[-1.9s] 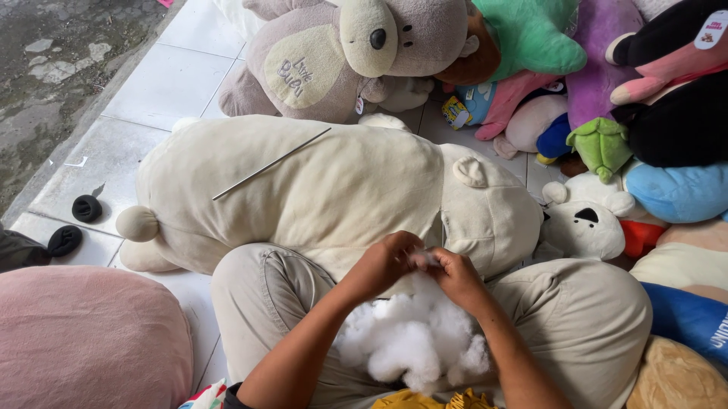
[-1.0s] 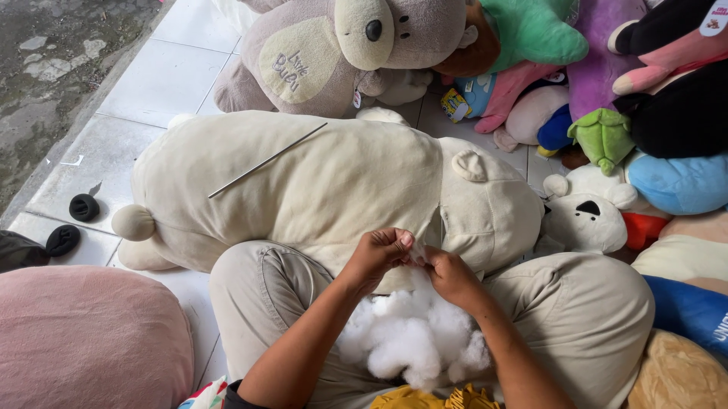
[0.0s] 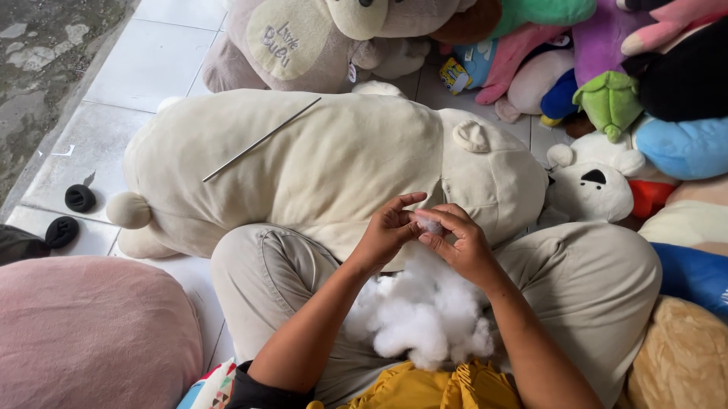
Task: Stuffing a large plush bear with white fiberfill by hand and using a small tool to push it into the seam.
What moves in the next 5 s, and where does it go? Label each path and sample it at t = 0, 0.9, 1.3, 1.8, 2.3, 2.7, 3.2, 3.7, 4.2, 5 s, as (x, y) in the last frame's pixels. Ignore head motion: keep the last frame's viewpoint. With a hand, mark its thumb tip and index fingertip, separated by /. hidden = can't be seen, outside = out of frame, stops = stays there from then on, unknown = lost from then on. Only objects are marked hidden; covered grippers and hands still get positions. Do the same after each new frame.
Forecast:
thin metal rod: (262, 140) (262, 140) (262, 140) (262, 140) (262, 140) (262, 140) (262, 140) (264, 144) (481, 204) (464, 201)
small tuft of white fiberfill: (428, 224) (431, 216) (456, 204) hidden hidden hidden hidden hidden hidden hidden
large cream plush bear: (325, 170) (325, 170) (325, 170) (327, 172) (326, 173) (329, 173) (336, 175) (336, 175) (336, 175) (342, 171)
left hand: (426, 223)/(423, 194) (429, 219)/(429, 223) (434, 211)/(417, 194) (440, 210)/(433, 209) (442, 217)/(437, 216) (429, 207)/(426, 207) (317, 148)/(319, 138) (265, 146)/(261, 145) (471, 209)/(469, 196) (437, 211)/(432, 217)
right hand: (418, 234)/(416, 212) (428, 220)/(427, 206) (459, 203)/(456, 198) (441, 212)/(436, 192) (438, 225)/(441, 229) (443, 212)/(438, 208) (444, 210)/(439, 207) (453, 215)/(448, 209) (514, 204)/(497, 196) (457, 198)/(451, 193)

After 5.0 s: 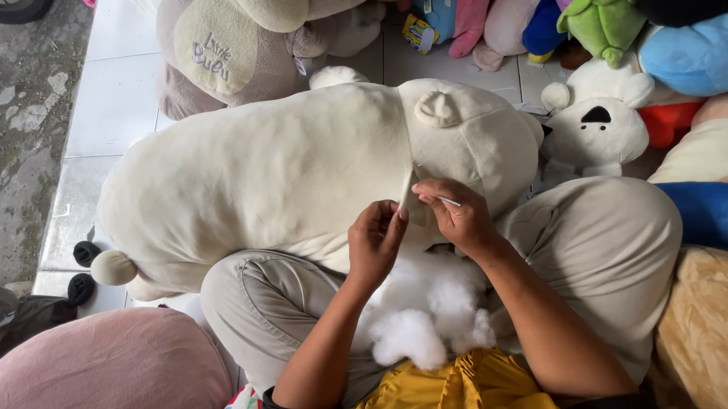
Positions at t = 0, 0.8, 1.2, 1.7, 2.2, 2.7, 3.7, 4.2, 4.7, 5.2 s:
thin metal rod: (430, 194) (424, 208) (420, 177) (470, 208) (435, 173) (464, 210) (424, 208) (426, 238) (438, 214) (446, 220)
large cream plush bear: (312, 176) (310, 178) (305, 178) (299, 181) (302, 178) (296, 180) (297, 177) (291, 181) stops
left hand: (404, 211)/(402, 216) (401, 208)/(399, 213) (411, 215)/(405, 215) (412, 220)/(410, 219) (425, 219)/(423, 218) (405, 211)/(405, 212) (406, 212)/(407, 214) (398, 209)/(400, 212) stops
right hand: (422, 192)/(414, 188) (419, 203)/(407, 202) (410, 176)/(409, 171) (457, 204)/(452, 211) (426, 167)/(423, 173) (455, 206)/(453, 208) (411, 203)/(406, 218) (414, 230)/(408, 223) (427, 201)/(424, 196) (429, 208)/(424, 207)

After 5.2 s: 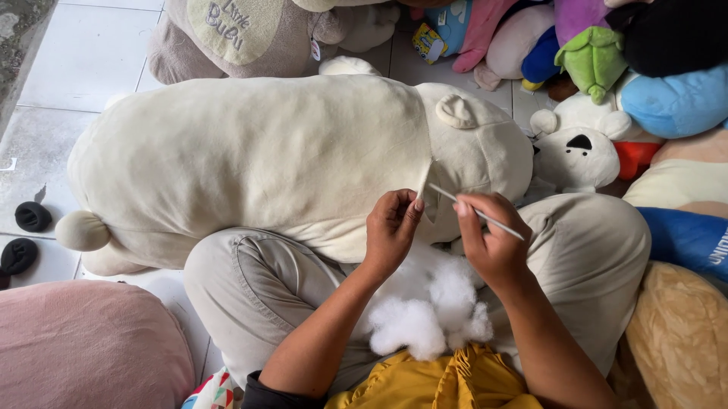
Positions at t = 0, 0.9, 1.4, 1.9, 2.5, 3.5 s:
thin metal rod: (475, 211) (467, 220) (465, 178) (461, 197) (463, 183) (460, 226)
right hand: (460, 199)/(455, 197) (456, 208)/(447, 204) (459, 170)/(457, 164) (453, 188)/(452, 186) (451, 175)/(447, 173) (443, 215)/(439, 211)

